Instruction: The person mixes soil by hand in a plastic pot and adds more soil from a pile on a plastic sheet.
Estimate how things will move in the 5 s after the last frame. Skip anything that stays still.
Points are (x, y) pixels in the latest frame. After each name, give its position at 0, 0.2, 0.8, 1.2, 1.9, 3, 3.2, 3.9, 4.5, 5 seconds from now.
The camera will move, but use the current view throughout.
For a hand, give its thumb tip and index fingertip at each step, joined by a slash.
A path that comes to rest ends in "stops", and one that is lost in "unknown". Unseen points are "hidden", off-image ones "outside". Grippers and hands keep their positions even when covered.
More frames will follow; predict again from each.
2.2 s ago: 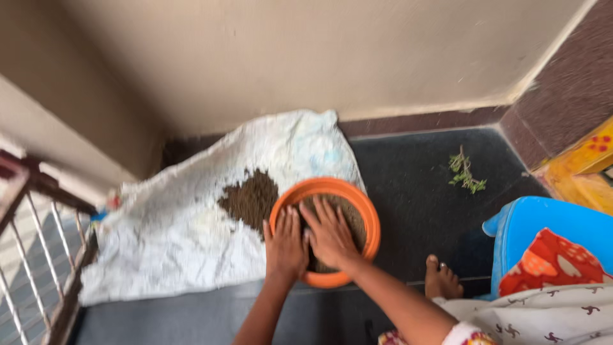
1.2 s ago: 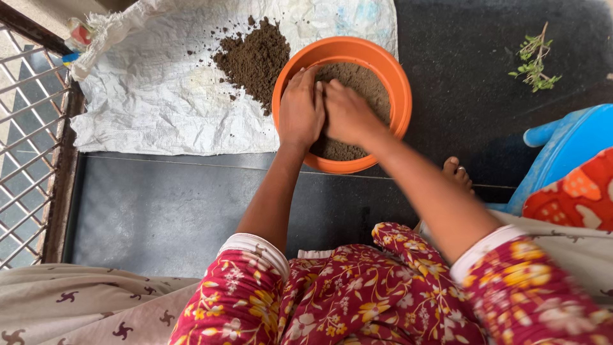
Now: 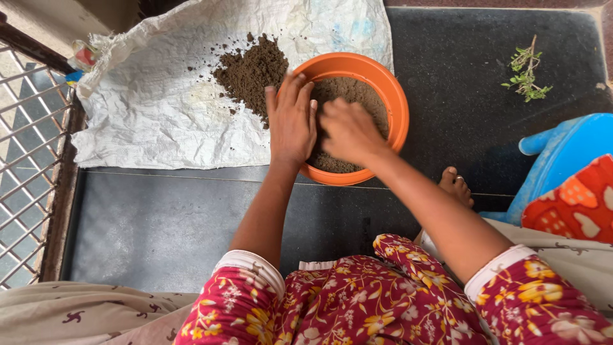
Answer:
left hand: (314, 98)/(309, 81) (296, 98)/(290, 75) (293, 105)/(299, 77) (326, 117)/(310, 94) (319, 113)/(321, 112) (261, 48)/(269, 41) (221, 48)/(223, 43) (219, 70)/(211, 61) (206, 61)/(204, 59) (174, 63)/(198, 58)
right hand: (330, 144)/(329, 129) (341, 117)/(334, 92) (333, 124)/(332, 105) (343, 122)/(344, 117) (346, 117)/(339, 111) (279, 35)/(271, 38) (242, 43)/(231, 36) (228, 50)/(216, 47) (222, 35)/(220, 35) (223, 26)/(222, 29)

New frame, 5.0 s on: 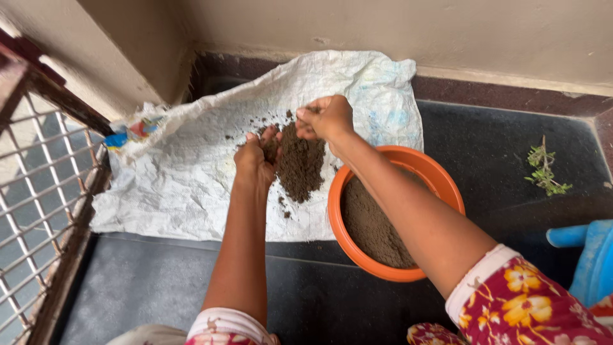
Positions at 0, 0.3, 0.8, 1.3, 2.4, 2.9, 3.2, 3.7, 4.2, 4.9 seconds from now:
orange plastic pot: (397, 214) (397, 214) (397, 214) (397, 214) (392, 207) (423, 173) (425, 144) (425, 132) (427, 140) (418, 136)
left hand: (247, 136)/(266, 134) (246, 125)/(266, 138) (270, 144)/(278, 137) (277, 138)/(280, 150) (345, 191)/(326, 190) (365, 156)/(344, 156) (374, 133)/(353, 130) (370, 123)/(358, 121) (369, 126)/(360, 111) (365, 120)/(355, 112)
right hand: (301, 114)/(299, 115) (290, 108)/(302, 122) (296, 117)/(294, 109) (288, 129)/(305, 131) (412, 172)/(427, 166) (445, 135)/(452, 131) (451, 114)/(456, 108) (380, 138)/(381, 117) (408, 161)/(405, 151) (427, 150)/(424, 138)

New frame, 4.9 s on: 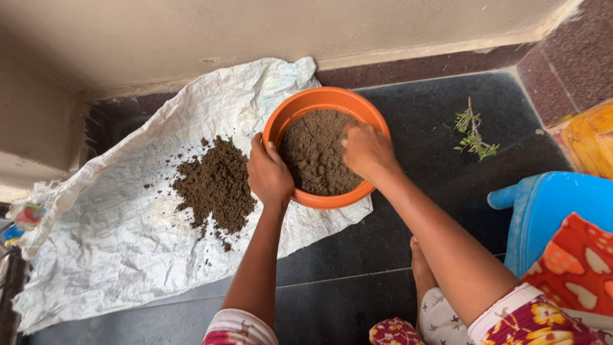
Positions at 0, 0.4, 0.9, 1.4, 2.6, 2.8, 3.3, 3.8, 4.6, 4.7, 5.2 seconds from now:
orange plastic pot: (327, 148) (325, 150) (325, 150) (323, 150) (343, 157) stops
left hand: (268, 144)/(259, 136) (268, 143)/(260, 134) (265, 142)/(259, 133) (262, 143)/(258, 134) (180, 185)/(150, 168) (142, 161)/(123, 149) (128, 174)/(169, 180) (159, 184)/(172, 190) (149, 196)/(156, 199) (146, 208)/(157, 202) (174, 206)/(180, 187)
right hand: (347, 155)/(343, 142) (311, 133)/(309, 120) (290, 175)/(286, 166) (294, 179)/(308, 191) (268, 97)/(260, 115) (178, 106)/(188, 124) (140, 187)/(155, 162) (172, 176)/(175, 170) (202, 228)/(180, 197) (208, 222)/(191, 211) (164, 191)/(168, 183)

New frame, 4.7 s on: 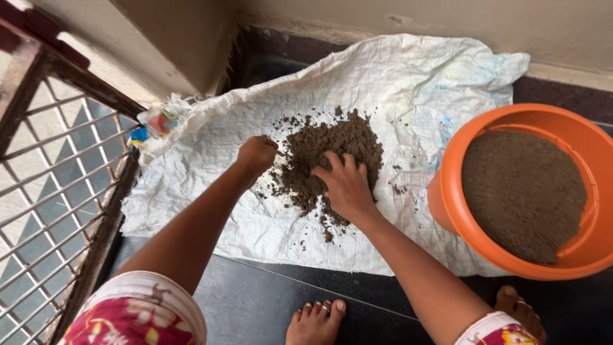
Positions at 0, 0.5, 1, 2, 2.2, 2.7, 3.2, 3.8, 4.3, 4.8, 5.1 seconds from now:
left hand: (268, 151)/(277, 148) (307, 167)/(316, 146) (302, 151)/(318, 146) (302, 135)/(305, 146) (295, 158)/(299, 149) (296, 144)/(289, 150) (294, 144)/(290, 144) (291, 154)/(293, 149) (288, 154)/(288, 154) (311, 176)/(311, 141) (305, 170)/(310, 134)
right hand: (327, 194)/(314, 175) (307, 147)/(313, 140) (310, 132)/(316, 127) (310, 130)/(318, 133) (311, 130)/(315, 131) (330, 127)/(319, 122) (310, 128)/(323, 133) (316, 125)/(313, 128) (334, 198)/(332, 164) (285, 137)/(297, 136) (305, 139)/(301, 139)

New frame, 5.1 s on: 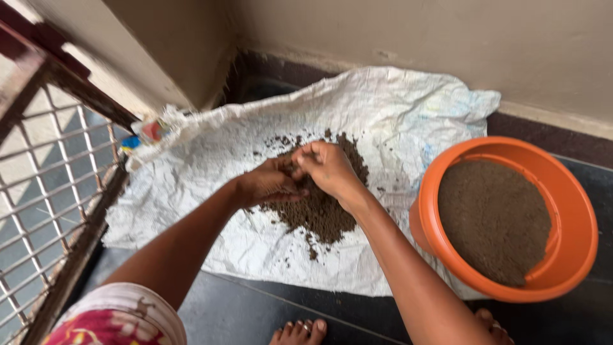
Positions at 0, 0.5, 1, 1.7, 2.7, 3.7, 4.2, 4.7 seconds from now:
left hand: (296, 188)/(303, 155) (298, 174)/(295, 175) (287, 154)/(287, 171) (293, 163)/(284, 179) (280, 186)/(288, 168) (288, 155)/(303, 165) (290, 183)/(298, 175) (289, 174)/(282, 181)
right hand: (298, 159)/(294, 159) (309, 161)/(303, 153) (311, 156)/(310, 158) (313, 146)/(330, 170) (315, 198)/(310, 189) (299, 141)/(304, 166) (318, 153)/(302, 135) (323, 214)/(311, 189)

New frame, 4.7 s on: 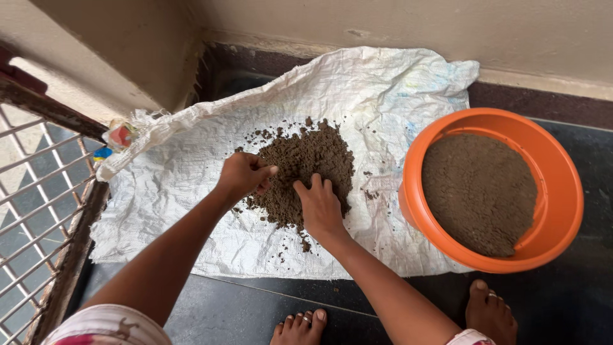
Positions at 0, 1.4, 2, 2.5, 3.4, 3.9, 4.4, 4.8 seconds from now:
left hand: (274, 169)/(267, 176) (267, 179)/(267, 175) (262, 181)/(265, 173) (264, 166)/(268, 168) (258, 149)/(263, 160) (250, 157)/(251, 166) (253, 156)/(257, 172) (269, 176)/(270, 177)
right hand: (313, 205)/(298, 181) (316, 137)/(302, 122) (290, 152)/(288, 149) (272, 170)/(273, 166) (265, 168)/(269, 174) (294, 164)/(298, 130) (304, 170)/(295, 164) (268, 165)/(277, 168)

